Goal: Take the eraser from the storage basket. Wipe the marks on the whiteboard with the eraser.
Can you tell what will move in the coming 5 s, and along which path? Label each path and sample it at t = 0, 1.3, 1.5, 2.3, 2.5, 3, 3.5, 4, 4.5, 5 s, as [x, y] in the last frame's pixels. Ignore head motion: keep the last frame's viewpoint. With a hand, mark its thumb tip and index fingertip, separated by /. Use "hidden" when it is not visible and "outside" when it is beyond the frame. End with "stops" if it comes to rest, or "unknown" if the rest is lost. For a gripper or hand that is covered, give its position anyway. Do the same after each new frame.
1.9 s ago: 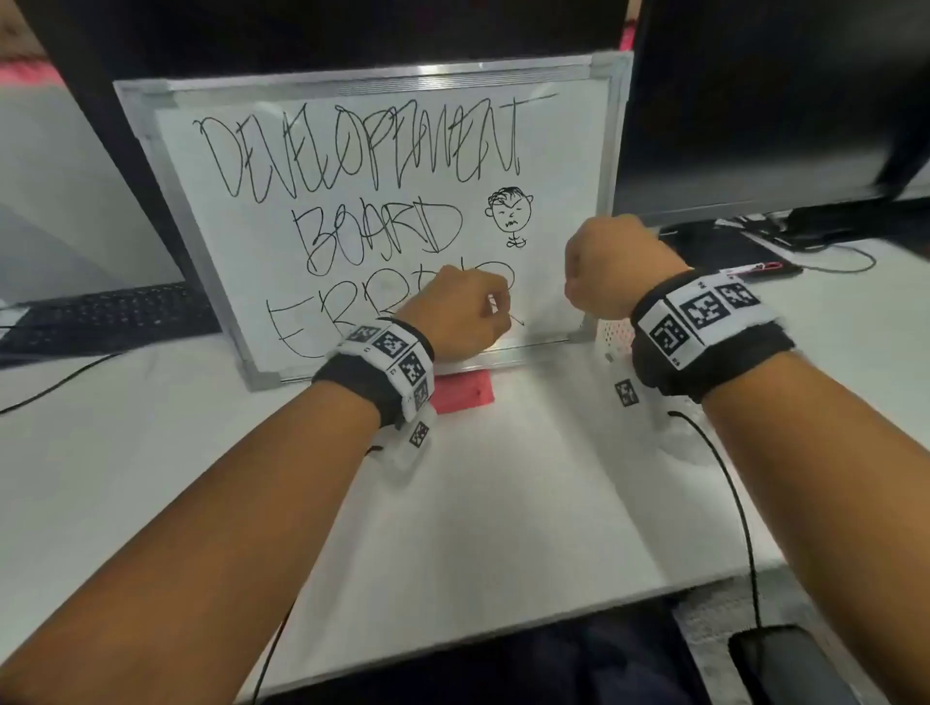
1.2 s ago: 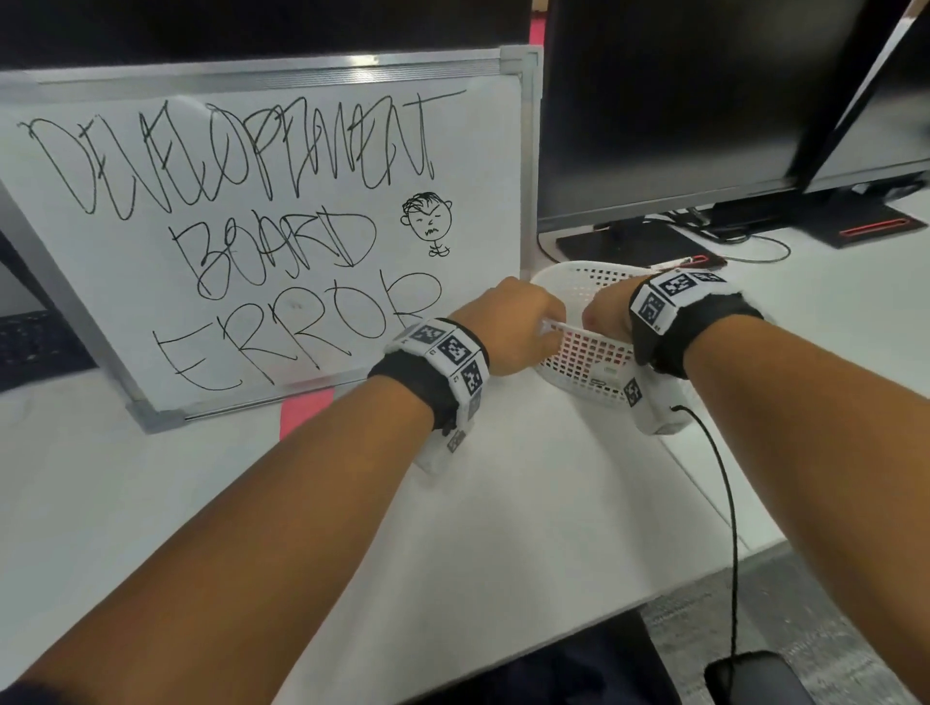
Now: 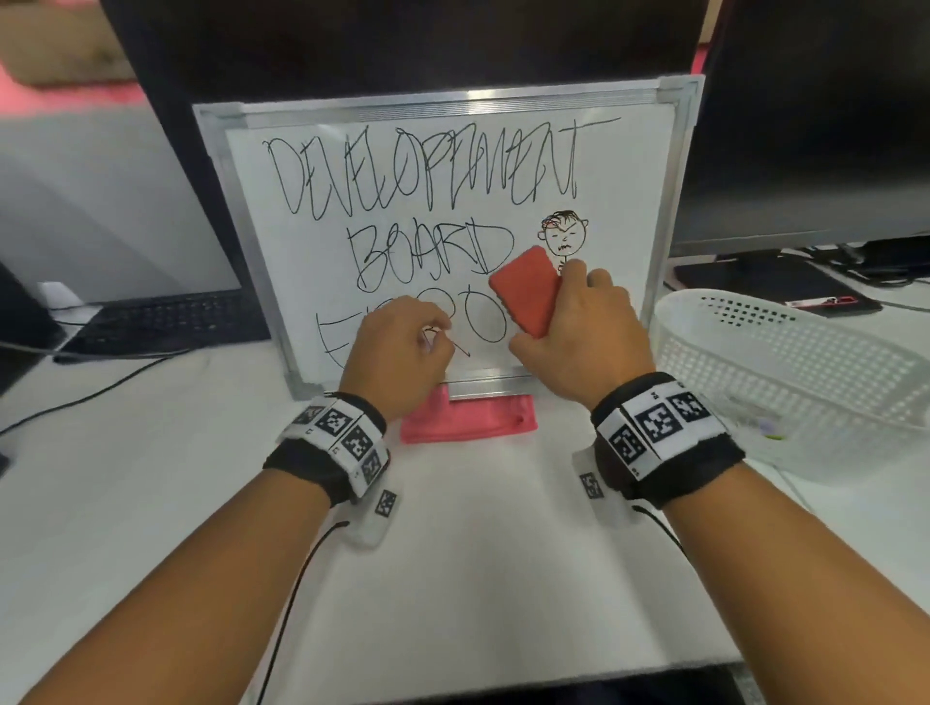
red whiteboard eraser: [536, 301] [570, 384] [575, 398] [588, 366] [576, 351] [567, 344] [582, 341] [594, 346] [569, 350] [547, 348]
white plastic storage basket: [792, 381] [792, 381] [792, 381] [792, 381] [792, 381] [792, 381] [809, 377] [817, 376] [795, 375] [795, 375]
left hand: [443, 336]/[451, 331] [465, 405]/[453, 413] [464, 406]/[453, 414] [465, 410]/[451, 417] [465, 410]/[455, 415] [451, 409]/[464, 396] [450, 407]/[459, 394] [449, 408]/[460, 389] [445, 403]/[455, 389] [442, 396]/[452, 388]
right hand: [519, 337]/[561, 292] [538, 376]/[584, 356] [538, 386]/[583, 374] [574, 388]/[606, 342] [588, 382]/[587, 331] [600, 367]/[571, 326] [613, 371]/[589, 328] [616, 365]/[592, 324] [580, 375]/[564, 326] [561, 371]/[543, 327]

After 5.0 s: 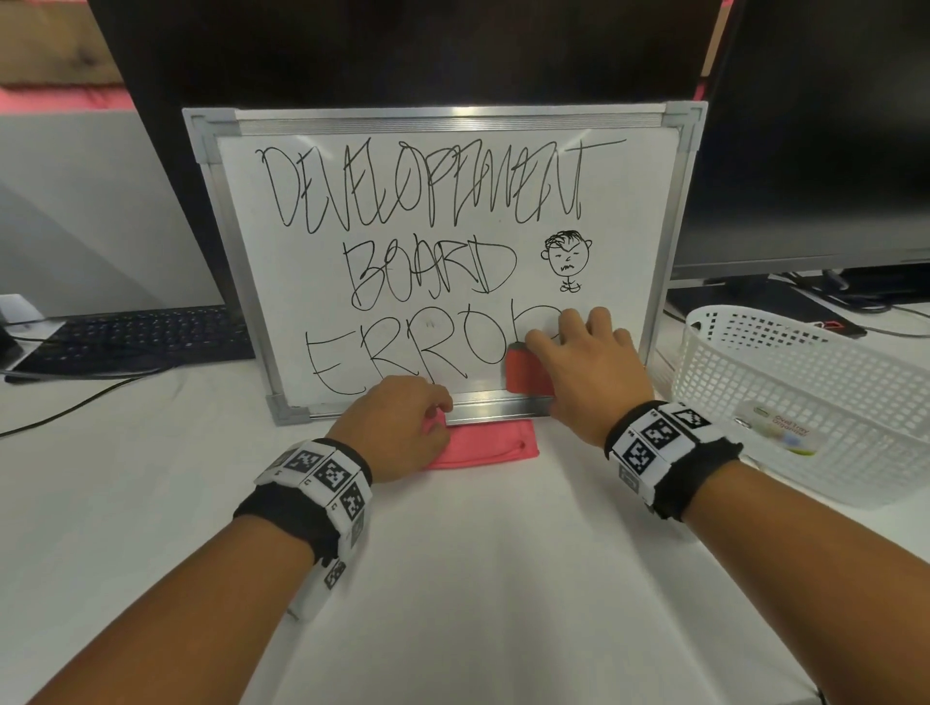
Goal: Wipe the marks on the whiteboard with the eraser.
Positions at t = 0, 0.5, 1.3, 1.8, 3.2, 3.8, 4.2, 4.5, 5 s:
red whiteboard eraser: [549, 371] [525, 369] [478, 375] [456, 381] [432, 385] [415, 389] [369, 390] [367, 390] [360, 390]
left hand: [441, 420]/[451, 411] [405, 409]/[411, 403] [324, 363]/[258, 288] [275, 387]/[203, 337] [267, 374]/[258, 338] [267, 379]/[256, 335] stops
right hand: [564, 394]/[545, 349] [544, 392]/[522, 349] [493, 409]/[475, 357] [472, 412]/[450, 363] [456, 406]/[432, 372] [437, 412]/[416, 376] [389, 418]/[356, 373] [388, 419]/[353, 373] [374, 407]/[352, 373]

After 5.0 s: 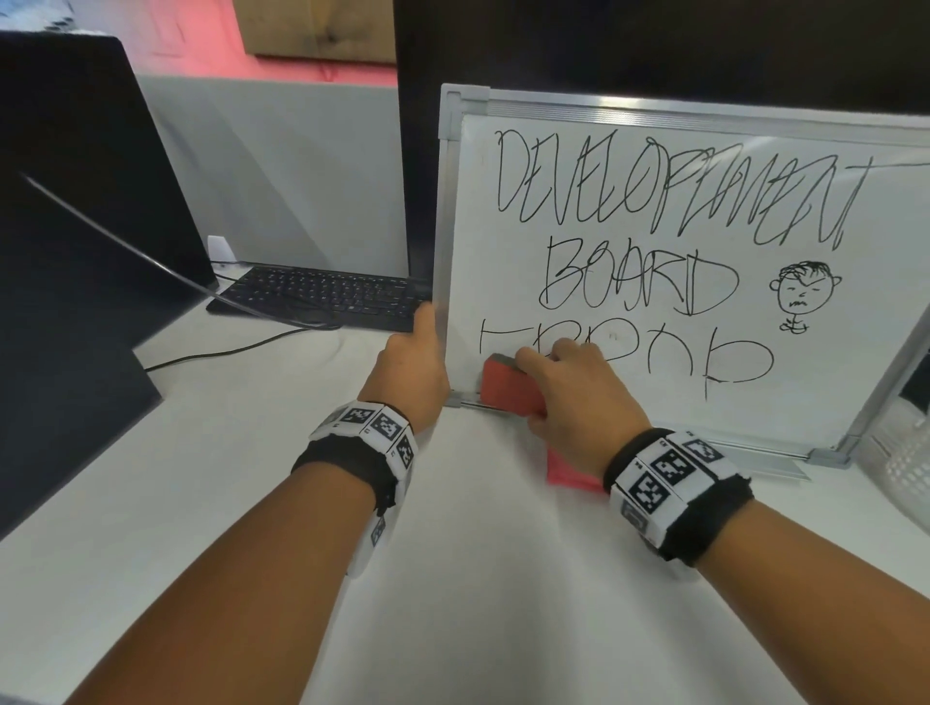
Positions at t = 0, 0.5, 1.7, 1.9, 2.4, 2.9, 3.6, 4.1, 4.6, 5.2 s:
red whiteboard eraser: [525, 388] [506, 384] [497, 428] [491, 419] [494, 391] [493, 402] [509, 379] [521, 392] [529, 418] [536, 420]
right hand: [536, 409]/[519, 370] [503, 383]/[517, 370] [486, 454]/[493, 424] [500, 441]/[504, 423] [513, 409]/[511, 397] [509, 412]/[503, 401] [525, 394]/[518, 386] [537, 403]/[527, 396] [546, 423]/[531, 418] [554, 427]/[539, 421]

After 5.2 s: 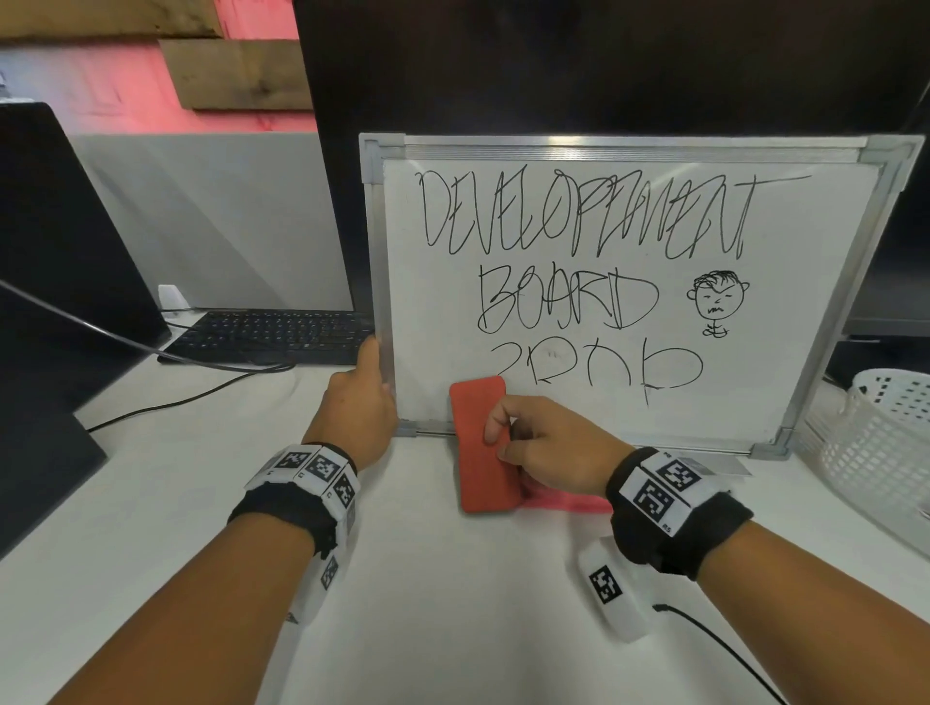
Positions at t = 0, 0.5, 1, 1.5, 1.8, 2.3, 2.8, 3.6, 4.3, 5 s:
red whiteboard eraser: [485, 443] [491, 407] [498, 433] [498, 398] [504, 403] [515, 429] [533, 438] [547, 431] [562, 425] [568, 424]
left hand: [386, 382]/[377, 340] [385, 380]/[379, 338] [385, 381]/[378, 339] [385, 383]/[378, 342] [385, 382]/[376, 341] [393, 387]/[368, 313] [390, 387]/[362, 314] [391, 387]/[362, 317] [391, 388]/[368, 319] [391, 385]/[370, 320]
right hand: [503, 449]/[487, 444] [509, 416]/[498, 413] [515, 436]/[503, 433] [513, 405]/[505, 402] [524, 409]/[516, 406] [532, 432]/[522, 427] [552, 440]/[545, 438] [571, 435]/[569, 437] [583, 426]/[582, 429] [590, 421]/[586, 424]

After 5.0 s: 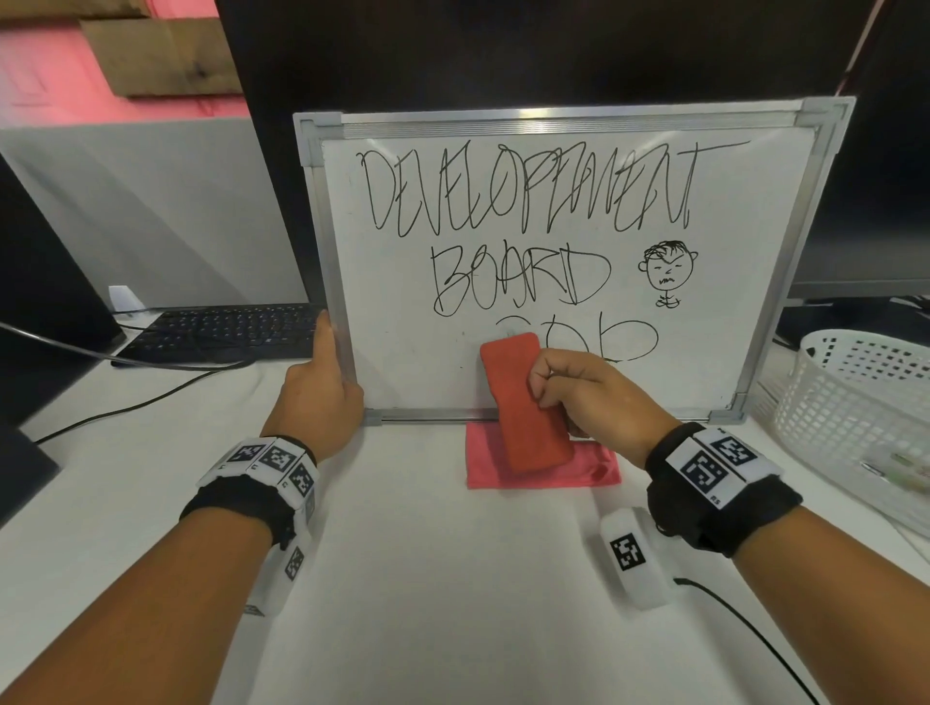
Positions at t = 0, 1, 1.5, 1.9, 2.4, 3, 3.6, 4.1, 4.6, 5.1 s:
red whiteboard eraser: [527, 403] [528, 410] [519, 382] [514, 390] [516, 396] [539, 405] [536, 385] [537, 371] [538, 374] [524, 361]
left hand: [353, 375]/[326, 310] [353, 380]/[325, 310] [352, 379]/[325, 311] [352, 379]/[326, 310] [353, 381]/[328, 312] [523, 401]/[514, 360] [558, 413]/[535, 362] [562, 396]/[544, 342] [551, 407]/[556, 356] [510, 399]/[548, 353]
right hand: [550, 399]/[545, 401] [553, 405]/[544, 408] [544, 382]/[540, 386] [537, 384]/[533, 392] [538, 387]/[536, 397] [561, 417]/[564, 414] [612, 438]/[639, 437] [632, 441]/[649, 448] [629, 446]/[647, 459] [626, 445]/[647, 459]

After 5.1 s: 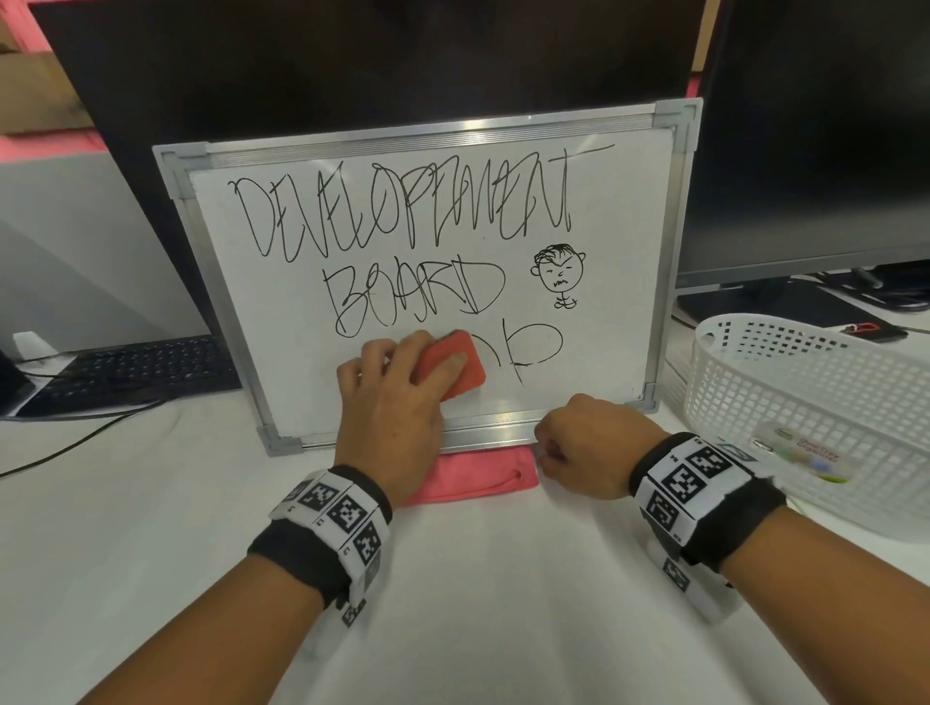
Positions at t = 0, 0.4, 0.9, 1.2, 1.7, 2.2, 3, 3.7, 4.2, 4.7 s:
red whiteboard eraser: [433, 375] [431, 387] [423, 382] [432, 390] [448, 383] [460, 378] [482, 385] [481, 406] [480, 369] [481, 366]
left hand: [423, 415]/[455, 365] [417, 415]/[454, 386] [408, 418]/[443, 377] [420, 424]/[455, 391] [436, 413]/[465, 373] [456, 411]/[474, 363] [472, 420]/[496, 377] [475, 435]/[499, 392] [476, 401]/[496, 355] [478, 399]/[494, 351]

